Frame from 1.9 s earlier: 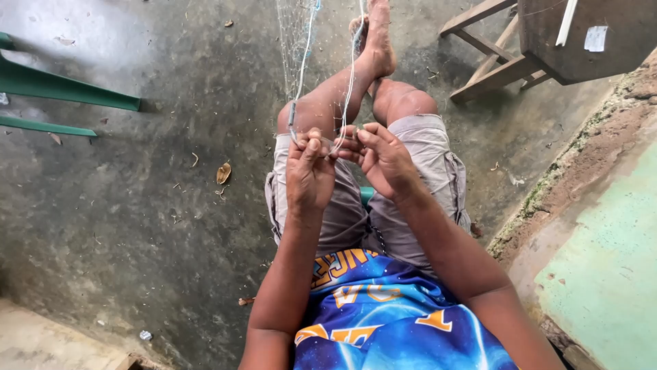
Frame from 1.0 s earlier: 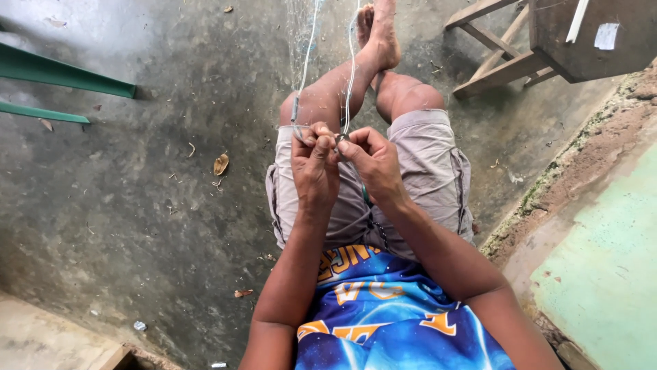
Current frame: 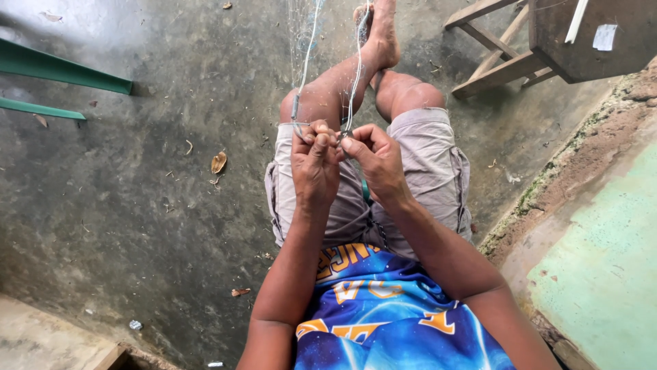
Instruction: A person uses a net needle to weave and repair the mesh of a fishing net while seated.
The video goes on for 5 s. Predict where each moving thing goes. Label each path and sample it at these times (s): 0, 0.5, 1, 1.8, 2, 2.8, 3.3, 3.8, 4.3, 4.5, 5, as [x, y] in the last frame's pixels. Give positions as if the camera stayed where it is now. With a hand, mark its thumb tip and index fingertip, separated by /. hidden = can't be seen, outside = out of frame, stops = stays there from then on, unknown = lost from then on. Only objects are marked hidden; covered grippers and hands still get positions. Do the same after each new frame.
fishing net with white edge rope: [324, 77] [323, 78] [328, 77] [330, 75] [329, 75] [336, 64] [336, 70] [331, 73] [330, 75] [336, 73] [335, 74]
small dark razor blade: [346, 134] [344, 135] [344, 134] [349, 131] [349, 136] [365, 131] [361, 132] [362, 126] [366, 131] [370, 128] [372, 129]
left hand: [323, 135]/[310, 141] [324, 136]/[311, 141] [328, 135]/[313, 141] [325, 137]/[312, 140] [330, 137]/[313, 140] [342, 138]/[329, 133] [349, 142]/[336, 135] [345, 141]/[331, 134] [346, 147]/[329, 143] [351, 148]/[336, 146] [346, 158]/[327, 150]
right hand: [339, 140]/[344, 139] [343, 139]/[347, 139] [339, 138]/[344, 137] [345, 136]/[347, 136] [345, 138]/[351, 136] [369, 132]/[368, 133] [360, 138]/[365, 137] [364, 133]/[363, 130] [369, 136]/[367, 135] stops

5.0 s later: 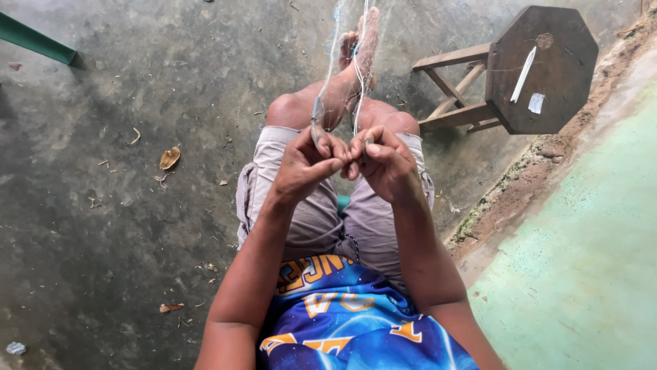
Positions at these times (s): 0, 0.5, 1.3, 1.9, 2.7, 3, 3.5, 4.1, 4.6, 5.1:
fishing net with white edge rope: [344, 82] [335, 83] [337, 88] [335, 90] [336, 91] [336, 92] [327, 86] [339, 86] [347, 86] [344, 90]
small dark razor blade: [369, 141] [370, 148] [359, 153] [355, 150] [354, 150] [352, 148] [375, 133] [360, 143] [357, 142] [364, 140]
left hand: [344, 164]/[325, 154] [337, 153]/[321, 150] [344, 160]/[330, 154] [345, 159]/[331, 152] [348, 162]/[333, 159] [350, 166]/[335, 161] [325, 154]/[308, 144] [341, 154]/[322, 150] [348, 155]/[333, 153] [347, 156]/[331, 155]
right hand: [370, 146]/[367, 147] [376, 152]/[371, 150] [359, 156]/[361, 153] [357, 154]/[359, 151] [353, 153]/[357, 151] [353, 150]/[357, 148] [373, 139]/[372, 136] [356, 150]/[360, 140] [356, 148]/[358, 142] [368, 141]/[365, 141]

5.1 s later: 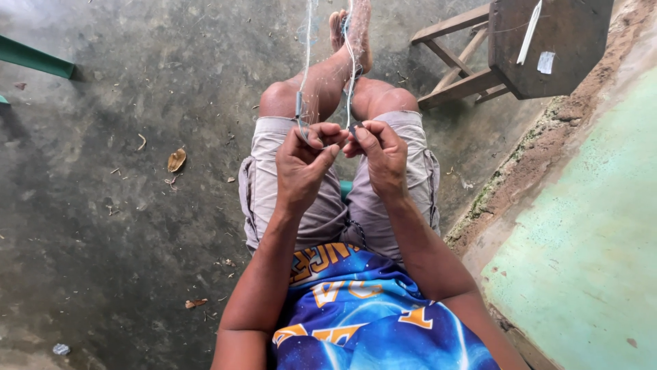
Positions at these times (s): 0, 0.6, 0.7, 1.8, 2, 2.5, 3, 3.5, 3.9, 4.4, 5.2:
fishing net with white edge rope: [326, 77] [327, 81] [326, 81] [321, 82] [321, 82] [324, 82] [322, 81] [312, 63] [319, 21] outside outside
white net needle: [530, 32] [530, 32] [530, 32] [530, 32] [530, 32] [530, 32] [530, 32] [530, 32] [530, 32] [530, 32] [484, 65]
small dark razor blade: [356, 127] [352, 131] [351, 131] [354, 127] [352, 126] [352, 127] [391, 115] [431, 103] [490, 102] [567, 51] [541, 64]
left hand: [338, 146]/[321, 146] [345, 145]/[318, 155] [349, 145]/[320, 154] [335, 138]/[311, 155] [333, 136]/[310, 154] [330, 135]/[306, 152] [331, 133]/[306, 149] [316, 130]/[291, 142] [305, 128]/[282, 140] [302, 117]/[288, 126] [320, 143]/[299, 153]
right hand: [360, 128]/[357, 129] [357, 132]/[354, 132] [355, 132]/[354, 132] [356, 132]/[352, 128] [354, 132]/[351, 129] [353, 133]/[349, 129] [344, 140]/[341, 139] [417, 113]/[434, 97] [493, 106]/[494, 107] [589, 40]/[585, 42] [496, 54]/[485, 58]

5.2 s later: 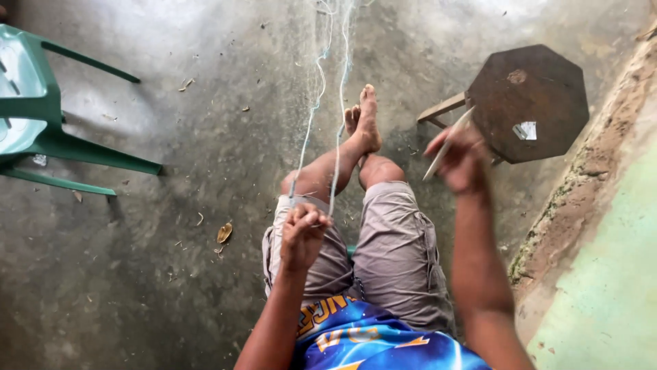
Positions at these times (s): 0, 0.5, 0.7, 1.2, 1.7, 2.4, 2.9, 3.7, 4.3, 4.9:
fishing net with white edge rope: [320, 113] [332, 117] [330, 129] [335, 144] [342, 148] [325, 154] [331, 162] [347, 158] [339, 161] [339, 163]
white net needle: [449, 144] [404, 219] [411, 231] [398, 239] [409, 244] [415, 238] [405, 239] [398, 237] [388, 236] [377, 240]
left hand: [313, 216]/[298, 224] [303, 200]/[316, 211] [309, 200]/[319, 195] [321, 200]/[323, 191] [337, 200]/[357, 184] [304, 209]/[317, 199] [311, 209]/[319, 199] [344, 224]/[354, 216] [335, 228]/[341, 217] [323, 233]/[323, 222]
right hand: [455, 136]/[448, 139] [416, 207]/[409, 207] [425, 218]/[418, 220] [411, 227]/[402, 228] [423, 234]/[414, 234] [428, 227]/[419, 226] [416, 230]/[408, 229] [410, 229]/[402, 228] [400, 225]/[394, 225] [385, 228]/[378, 227]

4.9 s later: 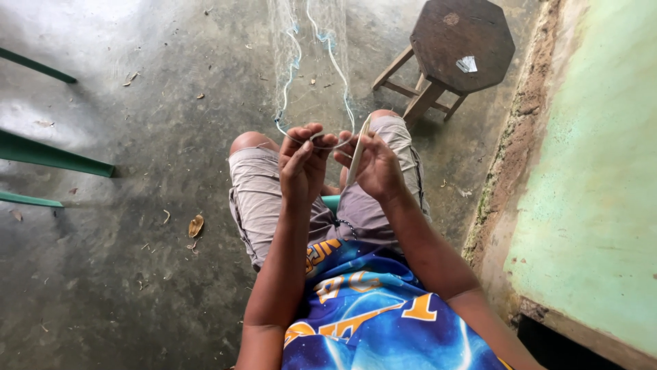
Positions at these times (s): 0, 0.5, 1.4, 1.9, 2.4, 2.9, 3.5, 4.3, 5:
fishing net with white edge rope: [313, 72] [278, 74] [273, 75] [277, 77] [270, 70] [274, 68] [267, 82] [258, 80] [252, 82]
white net needle: [358, 152] [329, 148] [317, 146] [315, 146] [304, 140] [277, 95] [293, 130] [312, 171] [313, 142]
left hand: [307, 145]/[306, 133] [289, 150]/[282, 137] [287, 153]/[280, 135] [288, 152]/[280, 132] [294, 153]/[287, 137] [296, 150]/[290, 137] [291, 148]/[281, 143] [269, 139]/[275, 134] [283, 150]/[280, 145]
right hand: [365, 137]/[357, 137] [324, 153]/[327, 150] [313, 150]/[313, 147] [312, 149]/[313, 149] [308, 141]/[310, 132] [273, 102]/[274, 95] [307, 102]/[304, 105] [285, 157]/[284, 165] [289, 149]/[287, 146]

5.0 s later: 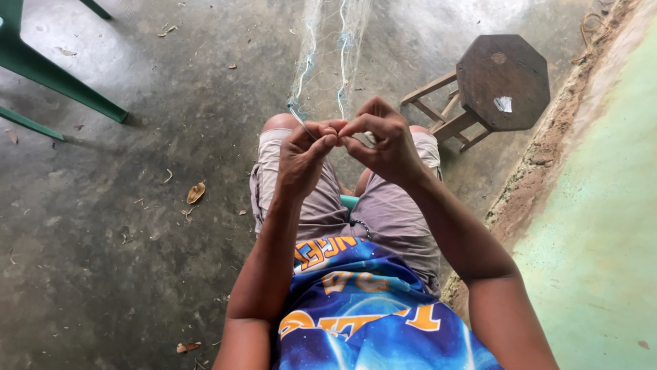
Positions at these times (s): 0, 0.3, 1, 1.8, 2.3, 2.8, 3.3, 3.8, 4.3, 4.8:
fishing net with white edge rope: [324, 64] [323, 65] [333, 65] [324, 64] [324, 69] [327, 68] [305, 79] [318, 83] [312, 85] [305, 82]
white net needle: [370, 137] [396, 135] [341, 178] [367, 159] [399, 209] [422, 201] [415, 196] [411, 202] [396, 198] [391, 200]
left hand: [335, 137]/[332, 132] [329, 143]/[326, 138] [330, 148]/[326, 142] [333, 142]/[329, 139] [332, 143]/[328, 141] [332, 148]/[328, 151] [315, 146]/[313, 149] [316, 145]/[312, 147] [312, 141]/[308, 144] [308, 141]/[304, 143]
right hand: [343, 137]/[343, 134] [415, 104]/[384, 107] [340, 160]/[332, 159] [367, 173]/[368, 158] [401, 217]/[397, 204] [438, 192]/[432, 187] [419, 203]/[418, 192] [414, 190]/[406, 188] [402, 204]/[400, 198] [396, 204]/[394, 199]

